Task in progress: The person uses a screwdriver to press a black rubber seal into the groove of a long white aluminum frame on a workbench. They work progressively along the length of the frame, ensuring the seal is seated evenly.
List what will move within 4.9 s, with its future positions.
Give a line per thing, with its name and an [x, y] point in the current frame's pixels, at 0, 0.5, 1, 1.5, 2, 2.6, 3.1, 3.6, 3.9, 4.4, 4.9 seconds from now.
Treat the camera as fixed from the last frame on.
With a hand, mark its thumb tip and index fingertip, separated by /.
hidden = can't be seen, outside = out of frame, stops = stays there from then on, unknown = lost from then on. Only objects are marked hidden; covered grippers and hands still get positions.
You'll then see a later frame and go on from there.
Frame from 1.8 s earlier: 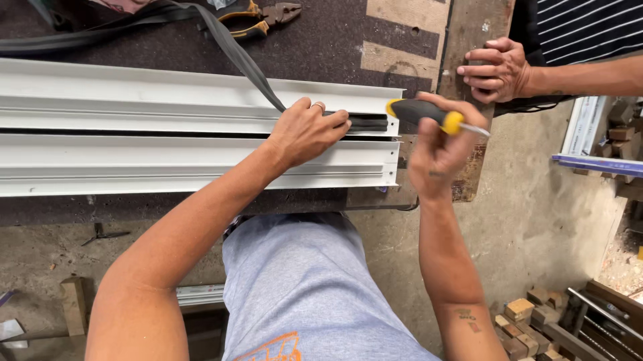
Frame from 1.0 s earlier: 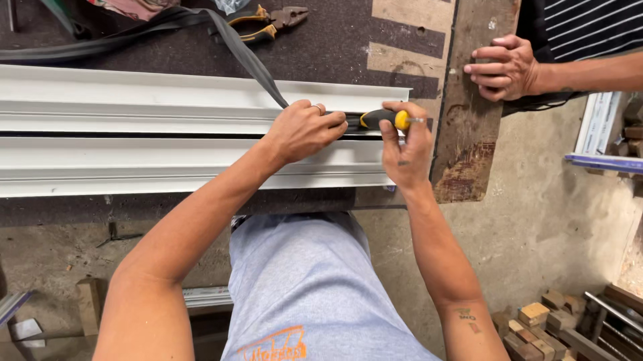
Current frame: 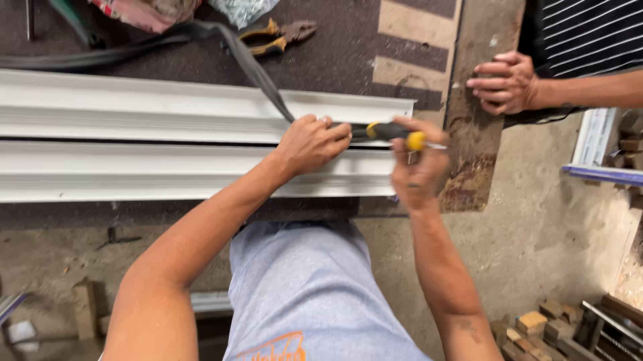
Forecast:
black and yellow screwdriver: [400, 135] [398, 127] [419, 126] [435, 131] [438, 131] [438, 135] [425, 133] [429, 148] [413, 135] [430, 130] [376, 115]
long black rubber seal strip: [248, 64] [252, 60] [300, 73] [337, 69] [337, 82] [342, 77] [324, 67] [277, 76] [263, 80] [270, 76] [272, 73]
left hand: [335, 141]/[338, 137] [345, 131]/[343, 134] [399, 113]/[393, 112] [428, 111]/[418, 107] [428, 127]/[426, 119] [428, 126]/[428, 120] [366, 141]/[357, 141] [341, 145]/[327, 146] [344, 140]/[335, 141] [342, 141]/[335, 144] [344, 143]/[337, 149]
right hand: [389, 133]/[407, 120] [397, 126]/[407, 119] [420, 124]/[425, 115] [431, 126]/[436, 120] [417, 124]/[434, 121] [421, 125]/[431, 119] [425, 133]/[438, 126] [421, 159]/[445, 143] [408, 139]/[423, 120] [406, 127]/[411, 121] [370, 135]/[378, 119]

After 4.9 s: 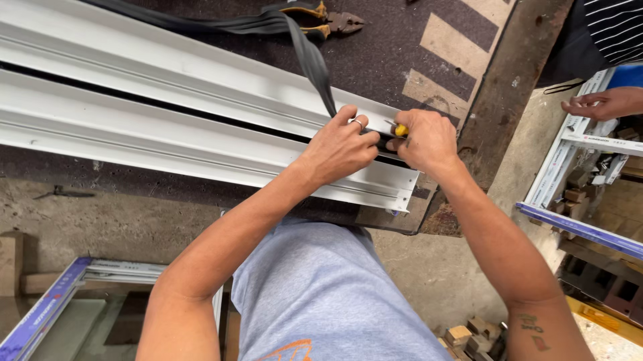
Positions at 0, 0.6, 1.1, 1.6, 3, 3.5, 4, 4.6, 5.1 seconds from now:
black and yellow screwdriver: [399, 129] [407, 130] [401, 133] [407, 130] [418, 141] [415, 148] [406, 144] [413, 158] [424, 158]
long black rubber seal strip: [309, 58] [310, 54] [306, 57] [333, 52] [383, 56] [373, 61] [386, 136] [337, 59] [319, 64]
left hand: [365, 150]/[356, 154] [362, 141]/[356, 147] [360, 143]/[356, 148] [390, 135]/[384, 131] [397, 125]/[387, 129] [400, 121]/[384, 126] [371, 111]/[368, 122] [376, 129]/[370, 129] [361, 142]/[367, 129]
right hand: [388, 147]/[400, 133] [388, 147]/[401, 134] [388, 142]/[401, 135] [393, 140]/[408, 132] [397, 143]/[415, 123] [398, 143]/[415, 134] [393, 143]/[408, 136] [395, 150]/[406, 136] [435, 171]/[436, 146]

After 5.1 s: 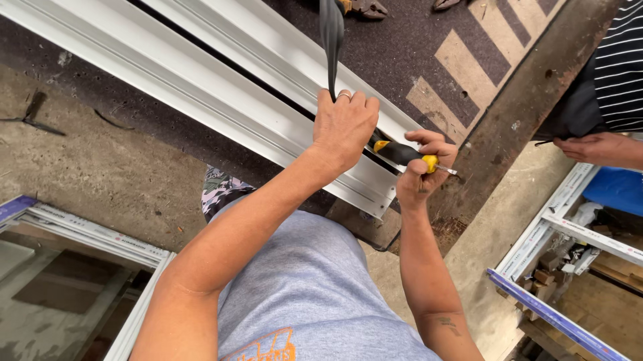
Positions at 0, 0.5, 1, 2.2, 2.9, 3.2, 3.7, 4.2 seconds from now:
black and yellow screwdriver: [412, 157] [412, 162] [405, 155] [450, 165] [449, 171] [461, 164] [402, 132] [442, 147]
long black rubber seal strip: [332, 35] [342, 38] [347, 42] [340, 43] [335, 37] stops
left hand: [352, 132]/[362, 118] [363, 134]/[373, 122] [370, 126]/[373, 121] [357, 124]/[367, 106] [360, 118]/[364, 106] [356, 119]/[364, 106] [360, 115]/[365, 99] [360, 123]/[366, 102]
right hand: [420, 170]/[427, 151] [396, 168]/[421, 150] [400, 156]/[420, 146] [439, 164]/[458, 150] [420, 161]/[437, 153] [439, 165]/[455, 151] [397, 123]/[411, 115] [423, 149]/[436, 135]

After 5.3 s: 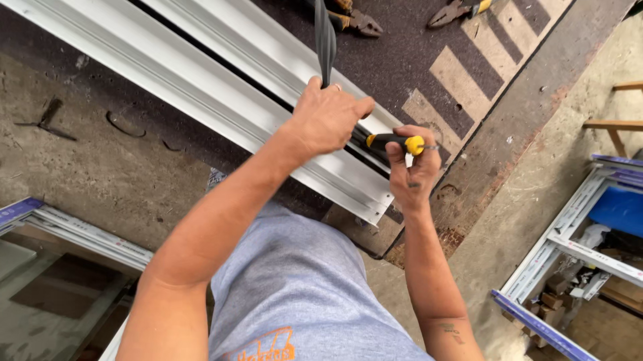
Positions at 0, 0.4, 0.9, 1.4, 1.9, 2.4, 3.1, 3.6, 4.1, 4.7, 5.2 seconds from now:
black and yellow screwdriver: [400, 144] [399, 143] [416, 144] [374, 137] [444, 173] [429, 146] [439, 168] [389, 147] [394, 140] stops
long black rubber seal strip: [325, 42] [336, 42] [333, 41] [334, 39] [329, 41] [328, 35] [315, 35] [292, 29] [224, 24] [295, 51] [305, 57]
left hand: [343, 121]/[355, 118] [338, 128]/[329, 128] [337, 126]/[325, 127] [339, 121]/[332, 125] [336, 122]/[330, 128] [336, 117]/[338, 124] [331, 86]/[314, 50] [294, 0]/outside outside [335, 107]/[315, 74] [330, 105]/[314, 64]
right hand: [392, 146]/[403, 135] [396, 142]/[413, 132] [402, 151]/[420, 140] [377, 134]/[391, 125] [408, 168]/[425, 156] [427, 140]/[439, 135] [442, 165]/[447, 154] [379, 146]/[395, 137] [384, 137]/[399, 127] [387, 136]/[402, 124] [380, 143]/[397, 128]

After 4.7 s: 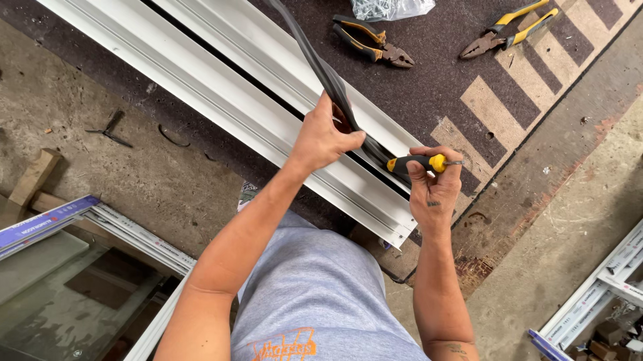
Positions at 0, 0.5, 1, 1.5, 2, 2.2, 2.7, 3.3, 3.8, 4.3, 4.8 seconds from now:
black and yellow screwdriver: [421, 163] [417, 166] [443, 173] [391, 152] [379, 152] [384, 147] [428, 155] [374, 132] [399, 132] [357, 127] [350, 128]
long black rubber seal strip: [330, 82] [339, 87] [332, 93] [330, 91] [333, 87] [327, 90] [331, 83] [321, 74] [319, 65] stops
left hand: [364, 134]/[347, 102] [359, 131]/[346, 94] [357, 129]/[343, 91] [356, 128]/[343, 97] [355, 129]/[342, 91] [349, 128]/[343, 111] [344, 121]/[336, 124] [341, 113]/[333, 109] [332, 106]/[325, 104] stops
right hand: [412, 164]/[428, 152] [406, 170]/[423, 155] [420, 175]/[444, 163] [387, 155]/[404, 146] [381, 157]/[397, 144] [378, 148]/[392, 135] [388, 151]/[406, 139] [367, 136]/[382, 123] [377, 141]/[396, 128] [358, 132]/[373, 117] [351, 131]/[365, 115]

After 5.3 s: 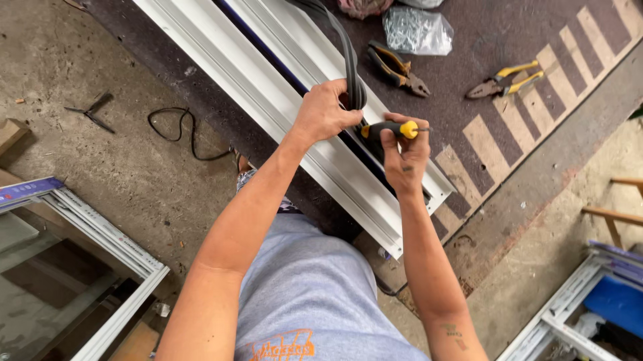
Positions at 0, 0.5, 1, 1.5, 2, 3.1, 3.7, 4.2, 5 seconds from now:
black and yellow screwdriver: [393, 130] [383, 134] [416, 145] [419, 126] [396, 122] [400, 134] [413, 160] [414, 152] [393, 160]
long black rubber seal strip: [353, 72] [353, 66] [351, 65] [349, 61] [351, 67] [386, 45] [423, 48] [426, 59] [401, 68]
left hand: [361, 115]/[353, 109] [348, 107]/[346, 101] [352, 108]/[347, 102] [354, 106]/[347, 100] [352, 108]/[345, 102] [394, 108]/[390, 107] [390, 142]/[387, 134] [397, 151]/[396, 149] [394, 155]/[401, 156]
right hand: [384, 132]/[395, 124] [387, 138]/[403, 125] [390, 138]/[405, 127] [396, 132]/[414, 121] [388, 122]/[403, 111] [384, 130]/[407, 120] [406, 153]/[428, 156] [405, 142]/[433, 147] [391, 149]/[408, 147]

